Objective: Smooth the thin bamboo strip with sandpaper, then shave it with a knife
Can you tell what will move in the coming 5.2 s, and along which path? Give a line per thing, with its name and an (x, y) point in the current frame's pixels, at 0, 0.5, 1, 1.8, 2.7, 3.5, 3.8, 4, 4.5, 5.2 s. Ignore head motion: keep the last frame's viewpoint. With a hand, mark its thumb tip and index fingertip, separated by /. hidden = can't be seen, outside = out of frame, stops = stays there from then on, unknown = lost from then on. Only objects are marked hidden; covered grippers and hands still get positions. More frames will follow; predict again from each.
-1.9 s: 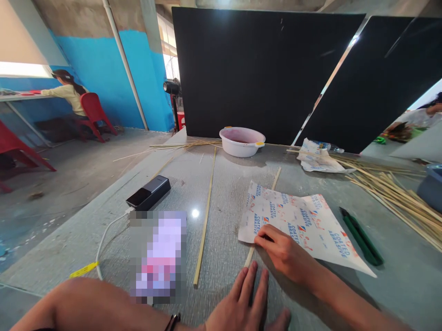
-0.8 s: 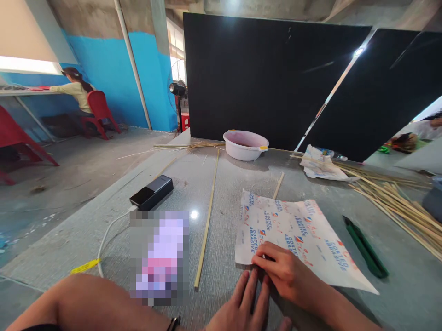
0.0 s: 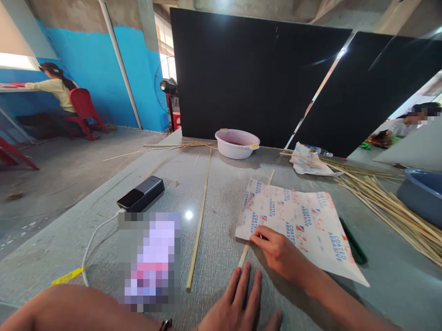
printed sandpaper sheet: (296, 223) (296, 236) (303, 229) (288, 233) (300, 234) (307, 222) (312, 224) (304, 232) (293, 239) (293, 238)
thin bamboo strip: (245, 252) (244, 261) (248, 253) (244, 262) (247, 254) (253, 242) (255, 239) (253, 247) (243, 267) (243, 267)
left hand: (269, 314)/(291, 301) (268, 315)/(291, 304) (266, 315)/(284, 299) (266, 316)/(278, 294) (267, 317)/(290, 303) (270, 317)/(294, 306) (268, 318)/(293, 308) (268, 319)/(289, 303) (264, 315)/(287, 302) (262, 319)/(283, 303)
right hand: (267, 250)/(252, 255) (266, 259)/(251, 261) (270, 256)/(252, 255) (254, 251)/(248, 261) (265, 247)/(256, 257) (267, 229)/(259, 237) (270, 226)/(262, 235) (266, 235)/(258, 243) (262, 255)/(254, 266) (262, 258)/(254, 267)

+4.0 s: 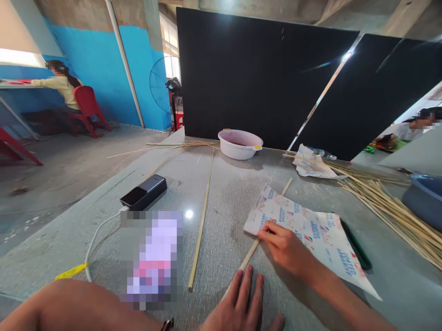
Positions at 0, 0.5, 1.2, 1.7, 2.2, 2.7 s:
printed sandpaper sheet: (306, 234) (294, 240) (295, 239) (304, 235) (303, 234) (291, 238)
thin bamboo strip: (253, 247) (244, 267) (243, 267) (249, 255) (250, 252) (243, 265)
right hand: (267, 236)/(259, 243) (262, 255)/(255, 266) (262, 258)/(255, 267) (263, 244)/(258, 255) (262, 247)/(257, 258) (256, 256)/(252, 268)

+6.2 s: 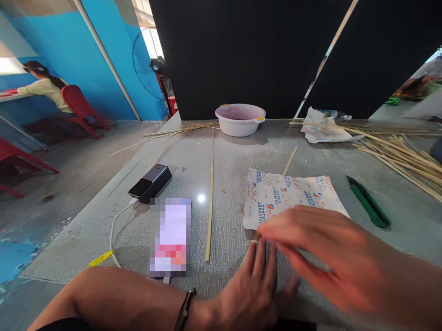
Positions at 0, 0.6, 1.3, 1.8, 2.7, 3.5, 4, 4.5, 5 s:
printed sandpaper sheet: (296, 196) (309, 206) (310, 210) (314, 203) (310, 201) (312, 201) (316, 201) (309, 208) (310, 198)
thin bamboo strip: (256, 236) (258, 234) (256, 238) (258, 230) (257, 232) (257, 232) (259, 228) (257, 237) (260, 228)
left hand: (279, 294)/(301, 275) (281, 283)/(305, 270) (280, 286)/(305, 272) (277, 284)/(304, 273) (281, 280)/(306, 270) stops
right hand: (286, 251)/(270, 244) (266, 223)/(264, 234) (272, 229)/(264, 238) (271, 225)/(262, 234) (273, 228)/(264, 236) (271, 219)/(264, 228) (273, 216)/(265, 224) (275, 226)/(265, 234) (273, 220)/(265, 229)

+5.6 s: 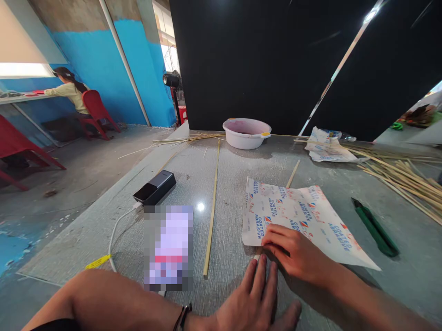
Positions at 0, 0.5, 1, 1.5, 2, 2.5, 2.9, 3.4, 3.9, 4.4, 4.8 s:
printed sandpaper sheet: (297, 217) (317, 225) (307, 227) (318, 219) (316, 221) (312, 227) (309, 220) (302, 230) (316, 224) (321, 219) (321, 215)
thin bamboo strip: (258, 255) (260, 251) (258, 257) (261, 249) (260, 251) (259, 259) (259, 251) (258, 258) (259, 253) (263, 241) (265, 240)
right hand: (269, 245)/(266, 255) (276, 250)/(261, 254) (267, 243)/(264, 254) (274, 242)/(265, 251) (278, 246)/(265, 251) (276, 249)/(264, 254) (271, 245)/(264, 254) (273, 253)/(264, 260) (278, 250)/(263, 253) (281, 231)/(266, 237) (282, 229)/(268, 234)

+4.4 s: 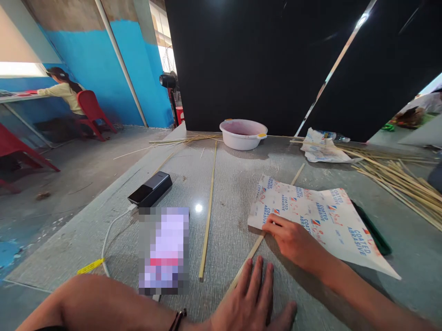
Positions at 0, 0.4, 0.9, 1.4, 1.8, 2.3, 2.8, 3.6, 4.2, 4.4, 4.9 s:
printed sandpaper sheet: (316, 219) (316, 215) (317, 233) (304, 230) (317, 231) (319, 235) (322, 228) (316, 235) (321, 232) (318, 237) (324, 235)
thin bamboo strip: (259, 242) (262, 240) (257, 257) (255, 256) (260, 250) (259, 252) (261, 246) (257, 259) (260, 251) (258, 257) (258, 248)
right hand: (277, 232)/(263, 237) (279, 230)/(265, 235) (277, 247)/(264, 252) (263, 246)/(262, 255) (271, 242)/(265, 251) (274, 242)/(264, 249) (271, 240)/(262, 245) (271, 247)/(263, 252) (273, 243)/(266, 250) (275, 250)/(266, 255) (276, 241)/(266, 245)

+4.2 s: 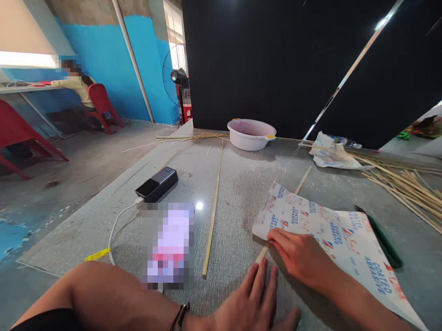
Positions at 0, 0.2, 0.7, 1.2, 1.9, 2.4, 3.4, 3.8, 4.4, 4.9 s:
printed sandpaper sheet: (328, 239) (325, 244) (331, 242) (334, 237) (322, 236) (329, 230) (325, 229) (328, 230) (325, 222) (314, 227)
thin bamboo strip: (263, 253) (261, 259) (261, 250) (264, 243) (257, 253) (263, 242) (265, 247) (265, 244) (265, 239) (259, 259)
right hand: (277, 246)/(269, 252) (279, 253)/(269, 257) (280, 244)/(269, 247) (278, 234)/(273, 240) (275, 248)/(268, 252) (283, 234)/(272, 238) (282, 245)/(270, 247) (284, 245)/(272, 247) (279, 234)/(271, 241) (274, 248)/(268, 255)

